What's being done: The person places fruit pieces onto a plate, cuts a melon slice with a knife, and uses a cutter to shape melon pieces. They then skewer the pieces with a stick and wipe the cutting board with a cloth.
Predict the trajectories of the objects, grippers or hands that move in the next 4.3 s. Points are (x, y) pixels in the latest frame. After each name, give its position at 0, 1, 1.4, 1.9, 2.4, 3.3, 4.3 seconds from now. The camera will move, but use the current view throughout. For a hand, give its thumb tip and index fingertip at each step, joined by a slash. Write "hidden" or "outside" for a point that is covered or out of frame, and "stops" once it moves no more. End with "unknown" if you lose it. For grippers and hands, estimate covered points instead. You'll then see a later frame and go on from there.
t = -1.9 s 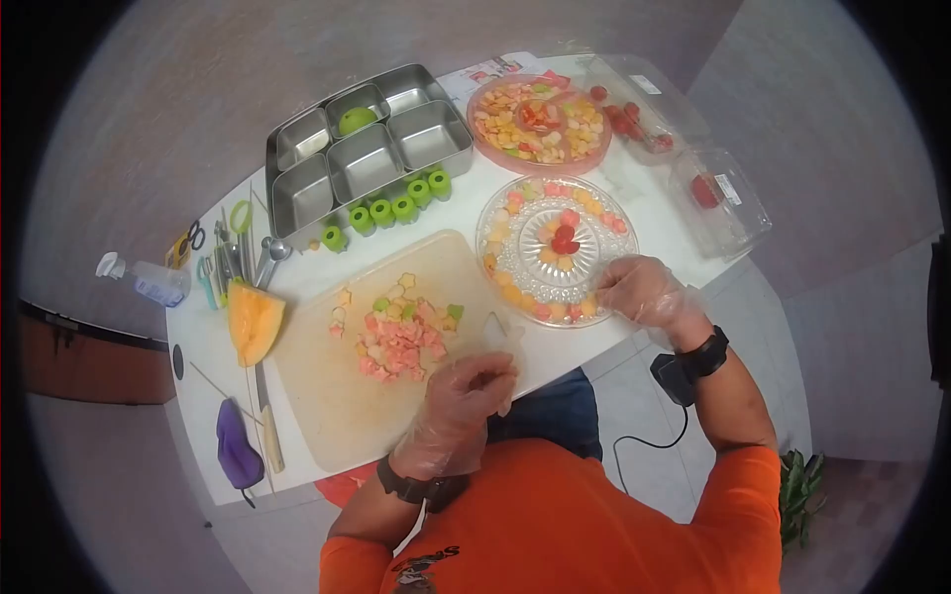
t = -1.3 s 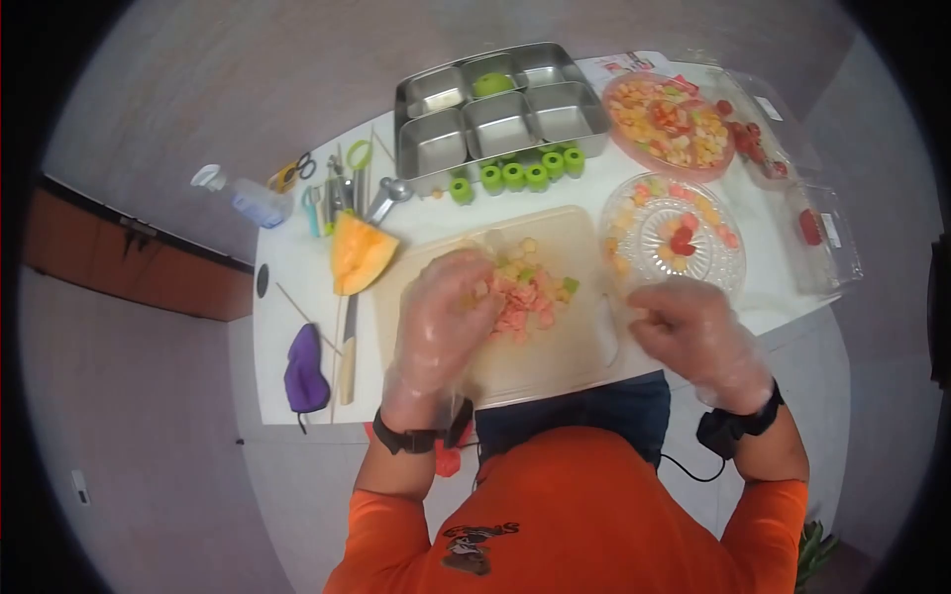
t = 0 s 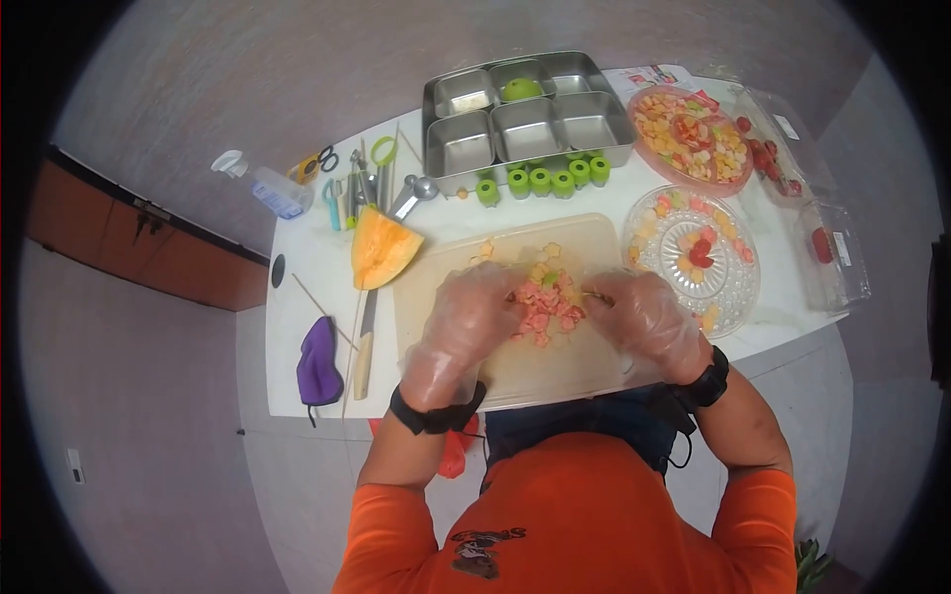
green star-shaped melon piece: (588, 296) (726, 317) (718, 318) stops
left hand: (515, 309)/(519, 279) (584, 378)/(588, 357) (575, 369)/(579, 359) (563, 363)/(567, 360) stops
right hand: (592, 300)/(597, 296) (733, 318)/(730, 313) (718, 306)/(721, 296) (573, 319)/(584, 292) (576, 320)/(590, 308) (727, 300)/(727, 296) (724, 298)/(730, 295)

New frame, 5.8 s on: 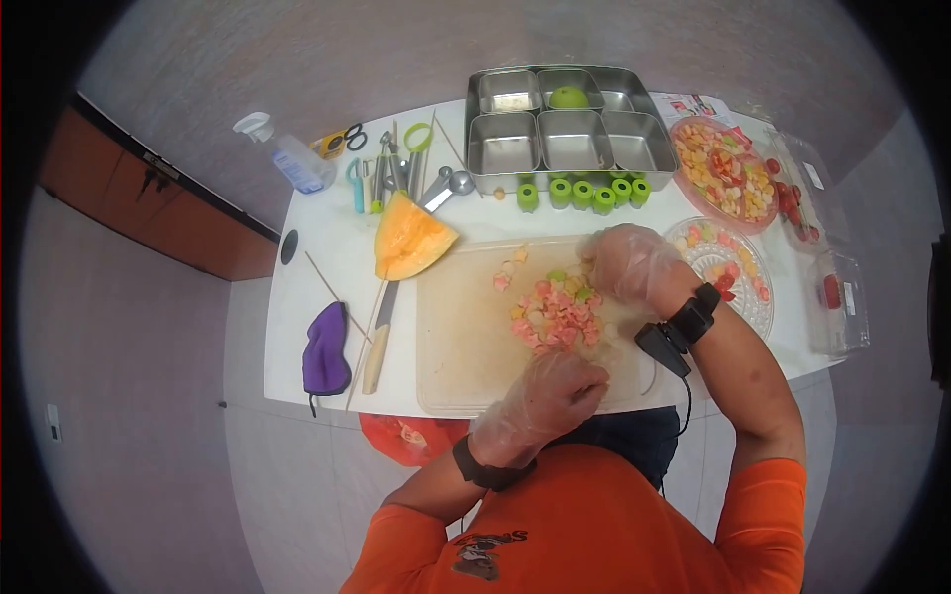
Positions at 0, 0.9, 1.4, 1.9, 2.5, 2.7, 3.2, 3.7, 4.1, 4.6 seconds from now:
red-skinned star-shaped fruit piece: (584, 263) (580, 256) (591, 238) (677, 245) (733, 325) stops
pale fruit cutout: (575, 268) (575, 268) (575, 268) (575, 268) (575, 268) (575, 268) (575, 268) (577, 268) (575, 265) (696, 261)
left hand: (595, 385)/(600, 380) (596, 385)/(598, 382) (595, 384)/(599, 381) (597, 385)/(599, 384) (595, 385)/(600, 384) (594, 384)/(600, 384) (582, 364)/(591, 356) (572, 257)/(582, 253) (565, 258)/(570, 261) (690, 260)/(698, 254)
right hand: (597, 267)/(597, 266) (590, 259)/(591, 250) (595, 246)/(602, 242) (686, 240)/(692, 248) (743, 338)/(747, 338) (742, 339)/(746, 337) (778, 325)/(771, 332) (778, 330)/(773, 332) stops

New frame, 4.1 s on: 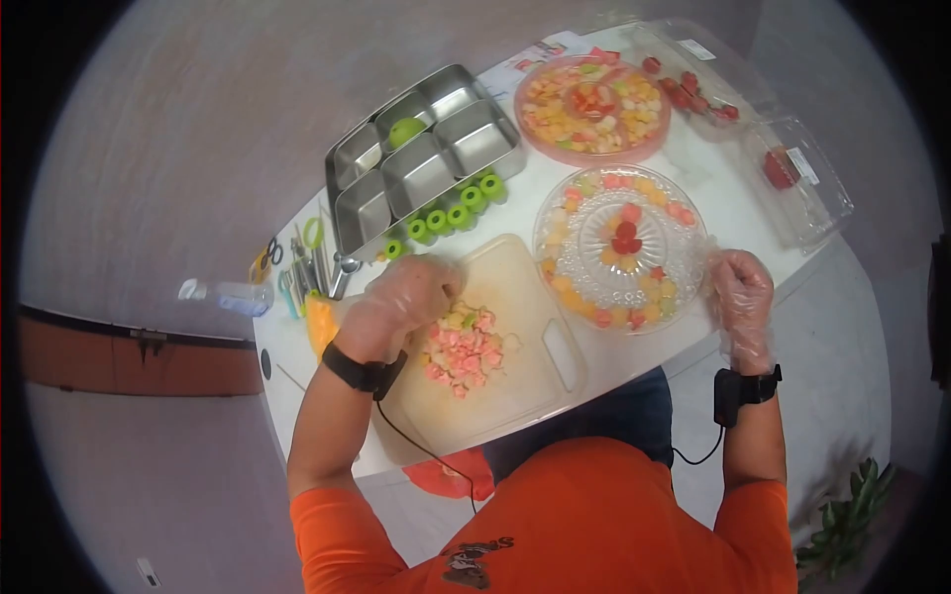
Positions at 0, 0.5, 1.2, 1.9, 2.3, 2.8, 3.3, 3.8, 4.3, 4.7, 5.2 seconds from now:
pale fruit cutout: (453, 296) (565, 234) (591, 232) (648, 281) stops
pale yellow star-shaped fruit piece: hidden hidden hidden hidden hidden hidden hidden (406, 326) (418, 323) (413, 323) (395, 308)
left hand: (440, 295)/(449, 294) (553, 239)/(563, 225) (578, 236)/(588, 220) (624, 295)/(644, 273) (628, 286)/(653, 276) (607, 290)/(613, 254) (403, 319)/(418, 286) (399, 343)/(406, 315) (409, 341)/(419, 324) (403, 339)/(410, 327) (394, 315)/(395, 306)

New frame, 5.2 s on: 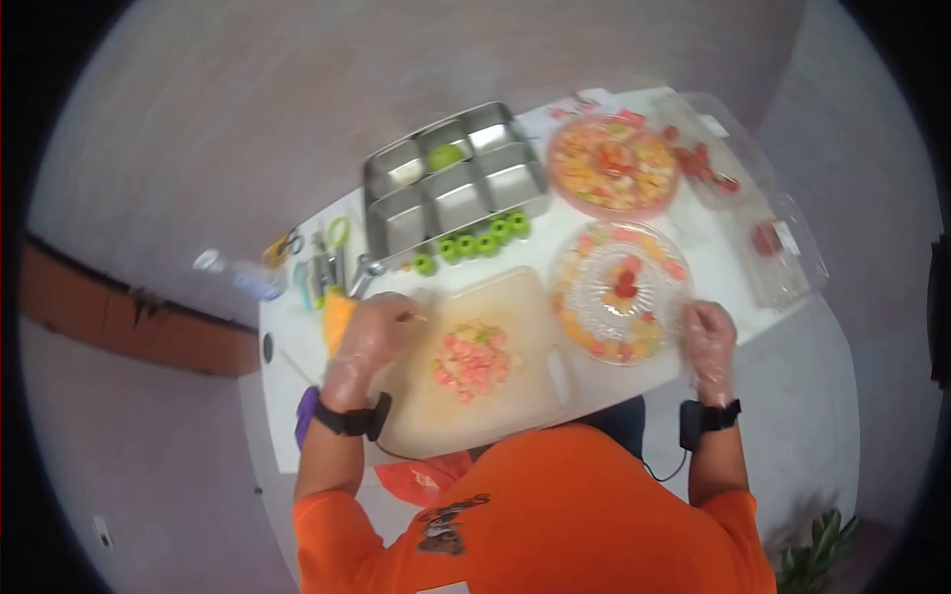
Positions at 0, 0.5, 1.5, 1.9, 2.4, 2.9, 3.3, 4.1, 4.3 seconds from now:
pale yellow star-shaped fruit piece: (419, 315) (609, 313) (624, 310) (620, 315) (621, 314) (621, 318) (619, 320) stops
left hand: (419, 321)/(420, 313) (595, 315)/(604, 310) (615, 313)/(628, 303) (612, 328)/(617, 315) (615, 318)/(617, 310) (613, 326)/(617, 318) (608, 328)/(612, 319) (443, 352)/(462, 327) (444, 350)/(460, 322)

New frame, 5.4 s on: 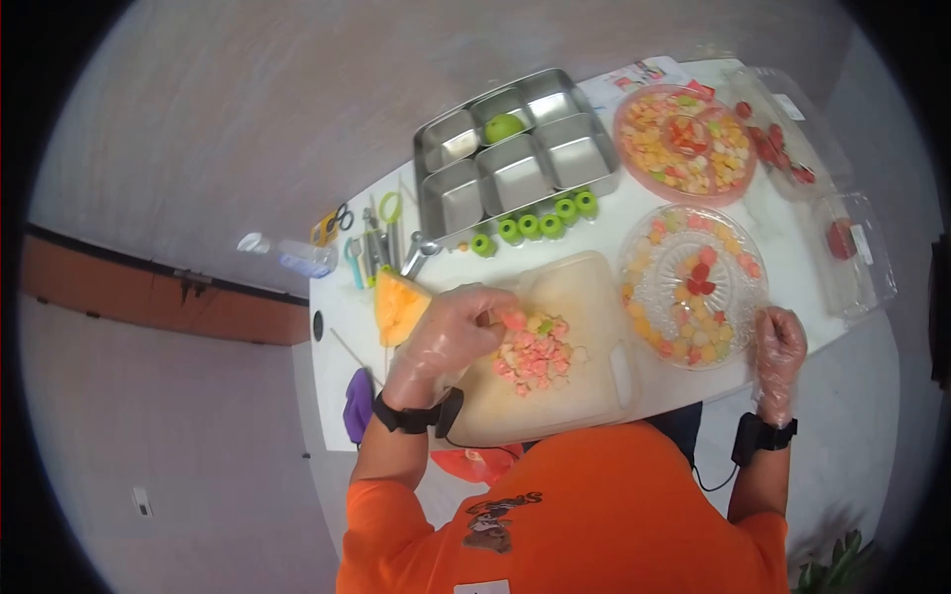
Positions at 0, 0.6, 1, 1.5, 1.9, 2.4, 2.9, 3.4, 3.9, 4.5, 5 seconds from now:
pink watermelon cutout: (514, 319) (651, 372) (647, 382) (682, 319) (672, 327) stops
orange melon cutout: (496, 324) (637, 363) (630, 379) (625, 371) (612, 374) (634, 363) (651, 315) (678, 277) (646, 303) (662, 284) (662, 293)
left hand: (498, 327)/(509, 304) (633, 382)/(655, 342) (633, 386)/(655, 347) (611, 379)/(627, 334) (602, 382)/(613, 338) (622, 373)/(631, 325) (619, 360)/(622, 315) (569, 360)/(564, 325) (554, 367)/(546, 334) (552, 366)/(548, 338) (556, 368)/(553, 342)
right hand: (762, 316)/(763, 318) (728, 379)/(739, 351) (649, 397)/(653, 379) (695, 321)/(699, 321) (677, 328)/(687, 327) (664, 374)/(664, 334) (668, 320)/(666, 311) (695, 270)/(690, 263) (671, 315)/(661, 301) (681, 281)/(679, 281) (682, 298)/(674, 287)

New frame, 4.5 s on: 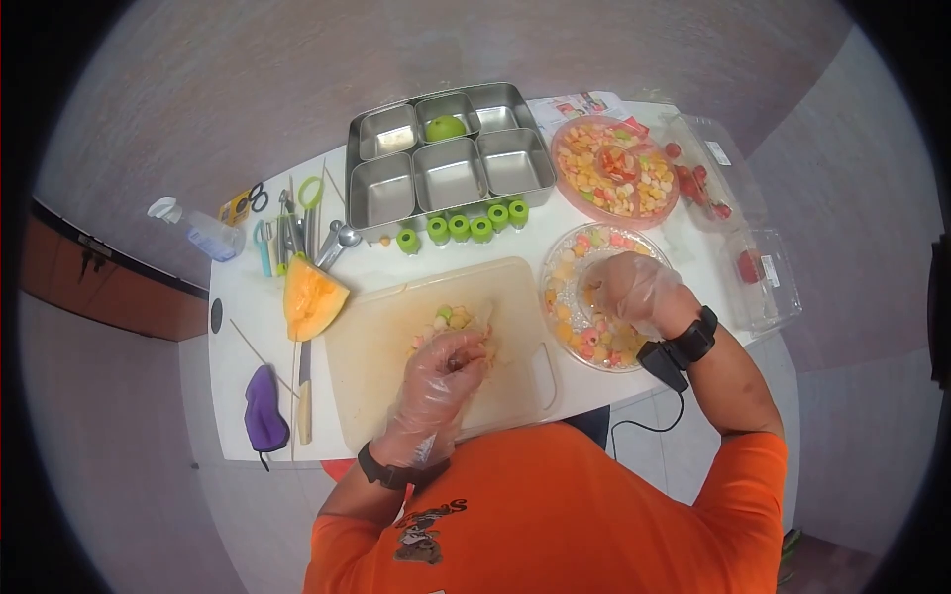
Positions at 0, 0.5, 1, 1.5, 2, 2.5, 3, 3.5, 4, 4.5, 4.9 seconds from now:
orange melon cutout: (588, 291) (588, 300) (584, 311) (578, 312) (583, 321) (583, 321) (583, 321) (583, 321) (583, 321) hidden hidden
small yellow fruit cutout: hidden hidden hidden hidden hidden hidden hidden (442, 340) (457, 337) (551, 347) (581, 307)
small orange fruit cutout: hidden hidden hidden hidden hidden hidden hidden (437, 345) (445, 345) (500, 367) (501, 364)
left hand: (483, 364)/(479, 337) (485, 367)/(483, 341) (488, 368)/(484, 343) (488, 368)/(485, 342) (411, 342)/(405, 311) (439, 353)/(457, 315) (443, 352)/(453, 325) (436, 351)/(445, 330) (453, 355)/(460, 323) (507, 380)/(505, 329) (506, 377)/(502, 331)
right hand: (606, 290)/(603, 290) (606, 306)/(597, 296) (603, 316)/(594, 306) (595, 313)/(582, 304) (604, 312)/(602, 308) (570, 375)/(567, 368) (558, 387)/(555, 378) (554, 389)/(551, 378) (546, 380)/(540, 356) (558, 360)/(559, 351) (587, 309)/(587, 305)

